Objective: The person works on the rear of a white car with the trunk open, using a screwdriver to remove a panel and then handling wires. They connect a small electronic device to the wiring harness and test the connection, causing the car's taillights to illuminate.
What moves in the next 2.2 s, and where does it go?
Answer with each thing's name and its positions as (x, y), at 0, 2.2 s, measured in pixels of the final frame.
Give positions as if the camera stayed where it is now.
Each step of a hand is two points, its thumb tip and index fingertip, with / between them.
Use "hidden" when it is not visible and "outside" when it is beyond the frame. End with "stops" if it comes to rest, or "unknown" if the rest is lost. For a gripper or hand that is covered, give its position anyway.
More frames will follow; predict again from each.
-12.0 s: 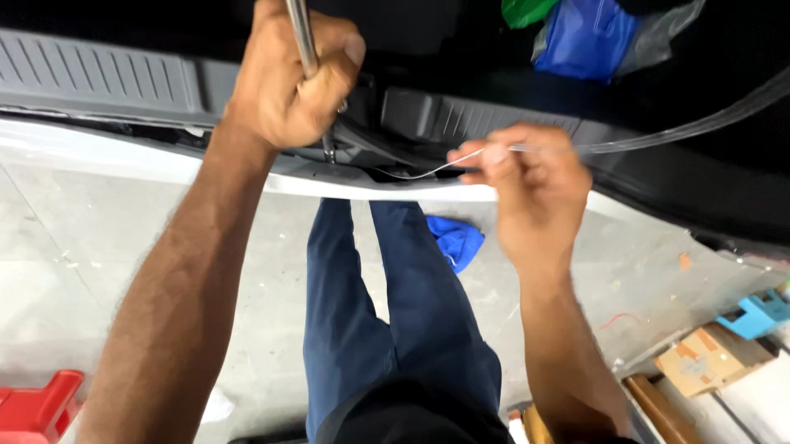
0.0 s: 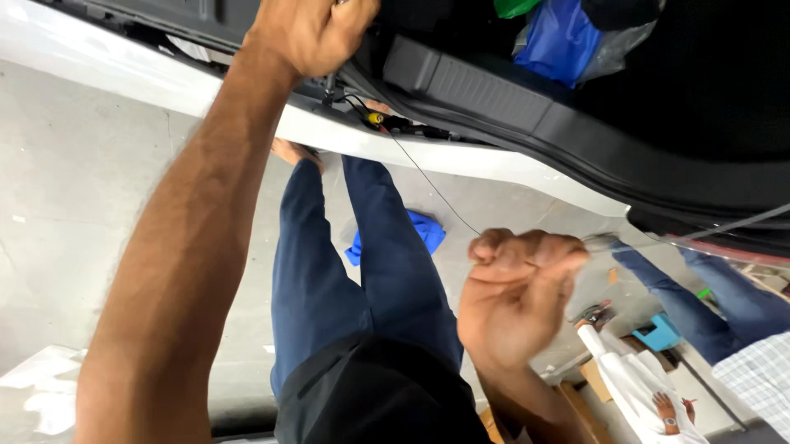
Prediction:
long silver fishing wire: (574, 249) (610, 214)
right hand: (583, 260)/(537, 265) (657, 233)/(613, 205)

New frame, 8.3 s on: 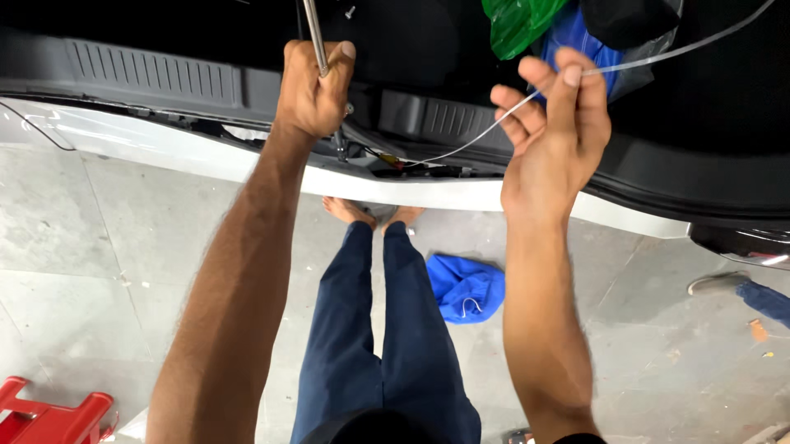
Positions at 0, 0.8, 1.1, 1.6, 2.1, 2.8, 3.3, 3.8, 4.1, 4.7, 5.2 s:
T-handle socket wrench with orange grip: (318, 52) (324, 43) (330, 38) (354, 35) (377, 34) (373, 29) (374, 30) (373, 28) (365, 38) (342, 45) (283, 47)
long silver fishing wire: (590, 72) (577, 40) (569, 39) stops
black cable with red and yellow connectors: (390, 160) (385, 159) (383, 158) (367, 149) (371, 149) (368, 150) (372, 152) (381, 159) (502, 127) (446, 73) (461, 27)
left hand: (348, 42)/(330, 92) (348, 33)/(333, 89) (348, 35)/(334, 82) (362, 43)/(349, 79) (374, 43)/(355, 81) (367, 40)/(352, 80) (367, 41)/(354, 79) (367, 42)/(356, 77) (364, 46)/(349, 85) (335, 39)/(348, 52) outside/(323, 45)
right hand: (576, 72)/(560, 57) (551, 38)/(550, 30) (567, 127)/(604, 110) (344, 213)/(376, 155) (346, 204)/(391, 183) (349, 198)/(392, 209) (368, 182)/(389, 172) (394, 167)/(399, 154) (679, 114)/(674, 100) (524, 21)/(521, 15) (516, 13)/(517, 5)

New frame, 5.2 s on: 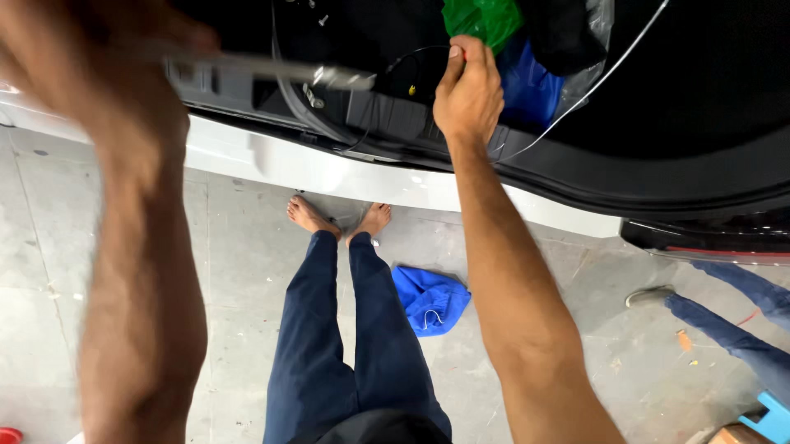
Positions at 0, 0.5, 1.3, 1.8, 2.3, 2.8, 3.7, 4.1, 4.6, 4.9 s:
T-handle socket wrench with orange grip: (228, 64) (414, 15) hidden hidden hidden (347, 22) stops
black cable with red and yellow connectors: (407, 57) (399, 66) (463, 66) (448, 96) (434, 96) (422, 97) (390, 107) (390, 109) (403, 76) (314, 252)
small black rear-view camera: hidden hidden (259, 198) (275, 179) (275, 216) (296, 221) (276, 217) (282, 221) hidden hidden
left hand: (286, 28)/(269, 70) outside/(402, 4) (250, 212)/(244, 193) (277, 190)/(274, 171) (264, 216)/(263, 203) (287, 222)/(291, 212) (274, 223)/(275, 210) (275, 221)/(277, 209) (291, 271)/(283, 256) (302, 317)/(250, 279)
right hand: (456, 49)/(457, 42) (442, 48)/(445, 46) (448, 44)/(457, 40) (457, 66)/(456, 65) (452, 60)/(466, 80) (416, 80)/(429, 81) (393, 82)/(407, 86) (394, 85)/(408, 86) (443, 54)/(444, 46) (356, 299)/(355, 304)

